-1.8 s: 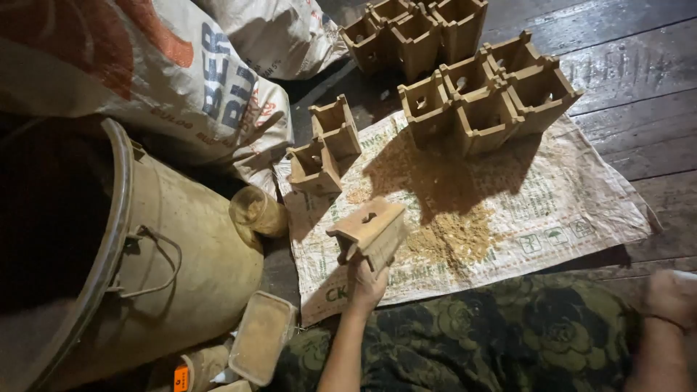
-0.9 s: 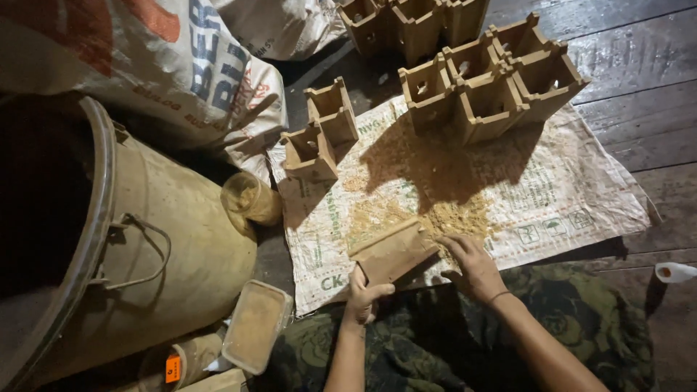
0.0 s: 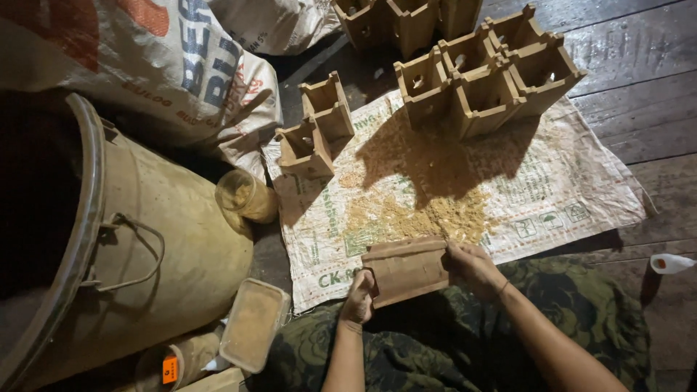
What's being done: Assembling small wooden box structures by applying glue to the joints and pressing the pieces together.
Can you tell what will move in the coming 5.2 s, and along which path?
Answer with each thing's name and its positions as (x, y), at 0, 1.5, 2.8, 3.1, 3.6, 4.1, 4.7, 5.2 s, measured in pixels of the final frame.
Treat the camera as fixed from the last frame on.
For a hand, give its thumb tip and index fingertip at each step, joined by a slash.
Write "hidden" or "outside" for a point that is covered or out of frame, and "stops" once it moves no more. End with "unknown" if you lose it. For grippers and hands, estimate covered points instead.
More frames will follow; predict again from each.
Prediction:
tapered wooden box with cut-out hole: (406, 271) (374, 238) (374, 234) (373, 234) (373, 233) (372, 232) (374, 233) (377, 235)
left hand: (369, 272)/(371, 288) (352, 239)/(350, 250) (358, 237)/(352, 259) (357, 236)/(351, 260) (358, 237)/(351, 259) (354, 233)/(343, 254) (361, 239)/(346, 251) (358, 241)/(351, 237)
right hand: (448, 241)/(463, 263) (461, 215)/(456, 208) (401, 236)/(407, 230) (403, 241)/(408, 230) (401, 239)/(408, 230) (413, 256)/(412, 227) (419, 252)/(399, 232) (426, 246)/(410, 234)

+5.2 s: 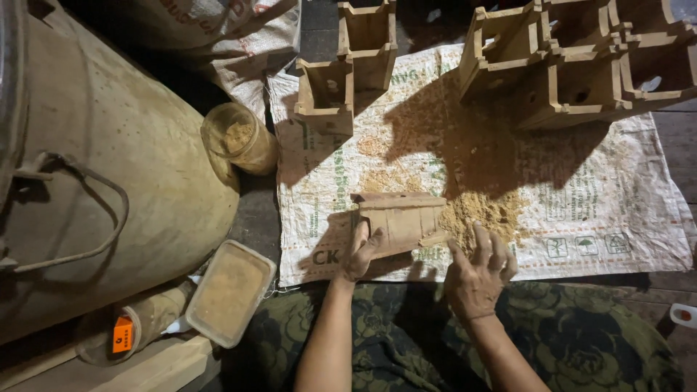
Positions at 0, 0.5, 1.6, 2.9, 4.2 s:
left hand: (380, 230)/(364, 216) (376, 228)/(365, 215) (379, 222)/(377, 204) (369, 220)/(377, 194) (368, 224)/(382, 201)
right hand: (462, 255)/(447, 237) (441, 254)/(419, 237) (500, 223)/(501, 217) (424, 243)/(412, 229) (415, 254)/(399, 239)

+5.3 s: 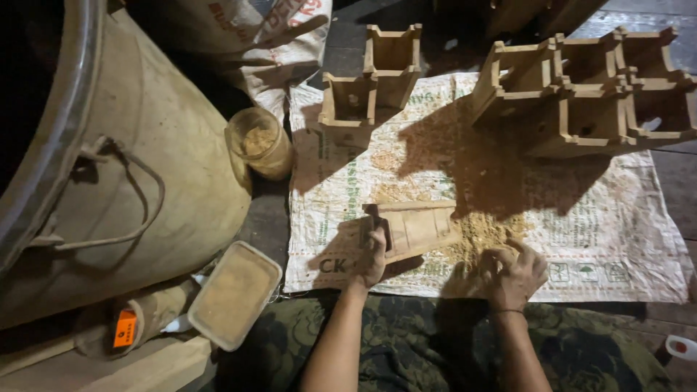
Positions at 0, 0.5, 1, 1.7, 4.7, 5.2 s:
left hand: (372, 223)/(384, 211) (380, 214)/(390, 209) (373, 216)/(393, 204) (398, 242)/(389, 226) (376, 233)/(391, 219) (372, 232)/(387, 212)
right hand: (490, 260)/(489, 257) (512, 241)/(514, 236) (463, 245)/(462, 243) (393, 257)/(400, 246) (422, 264)/(429, 246) (407, 269)/(415, 244)

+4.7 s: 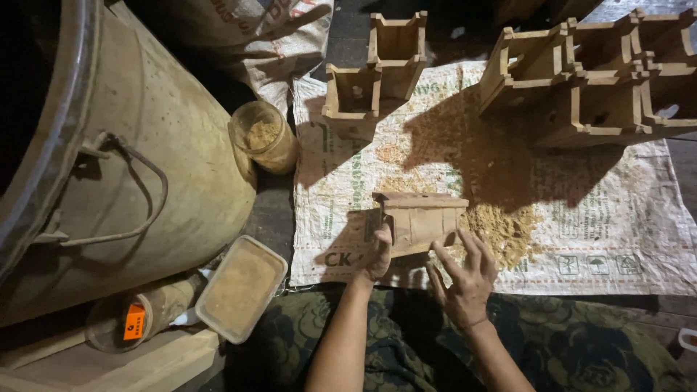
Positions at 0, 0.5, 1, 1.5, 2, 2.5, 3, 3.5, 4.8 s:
left hand: (381, 229)/(397, 214) (378, 228)/(393, 207) (382, 221)/(391, 204) (388, 212)/(399, 197) (382, 213)/(397, 196) (385, 221)/(390, 201) (387, 224)/(390, 204) (375, 229)/(391, 212) (374, 222)/(360, 209)
right hand: (428, 260)/(436, 242) (414, 265)/(421, 240) (402, 273)/(405, 247) (511, 260)/(515, 255) (488, 248)/(489, 242) (406, 247)/(409, 246) (409, 241)/(413, 234) (403, 242)/(412, 231) (492, 242)/(496, 242)

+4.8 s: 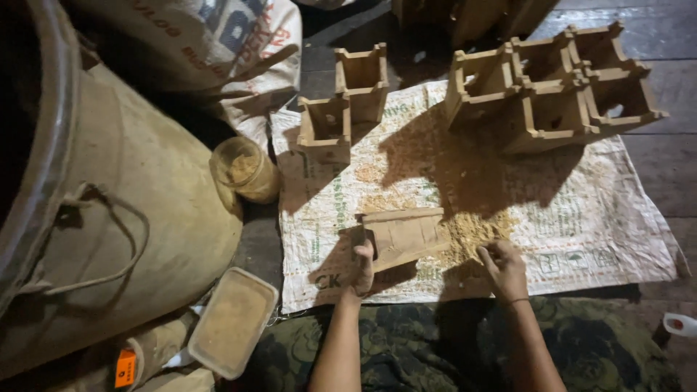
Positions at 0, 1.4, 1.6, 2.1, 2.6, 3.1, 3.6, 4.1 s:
left hand: (359, 241)/(344, 231) (318, 269)/(339, 262) (319, 270)/(346, 262) (321, 268)/(353, 256) (359, 241)/(387, 225) (362, 243)/(378, 226) (391, 244)/(384, 220) (366, 233)/(378, 217)
right hand: (477, 249)/(481, 248) (465, 268)/(450, 244) (452, 265)/(435, 247) (441, 266)/(418, 252) (430, 270)/(406, 250) (410, 264)/(395, 254) (390, 251)/(393, 227) (387, 248)/(393, 223)

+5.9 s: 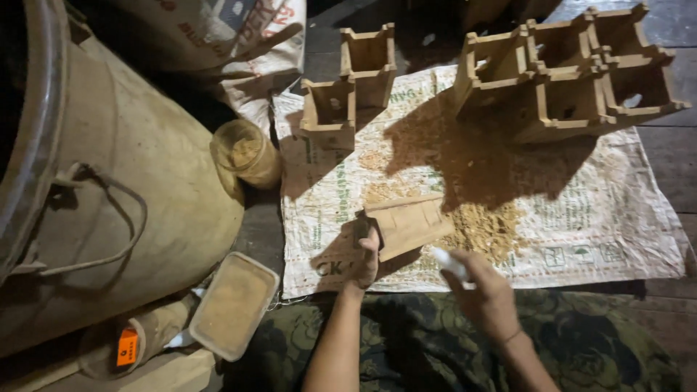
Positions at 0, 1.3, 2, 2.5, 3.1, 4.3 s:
small white glue bottle: (452, 265) (395, 276) (391, 275) (397, 273) (410, 267) (437, 259)
left hand: (362, 235)/(381, 207) (363, 238)/(384, 209) (364, 239)/(376, 224) (362, 237)/(382, 209) (368, 237)/(374, 226) (364, 235)/(378, 221)
right hand: (445, 276)/(452, 255) (403, 281)/(401, 268) (399, 283)/(394, 273) (408, 282)/(399, 270) (415, 272)/(412, 264) (439, 261)/(437, 253)

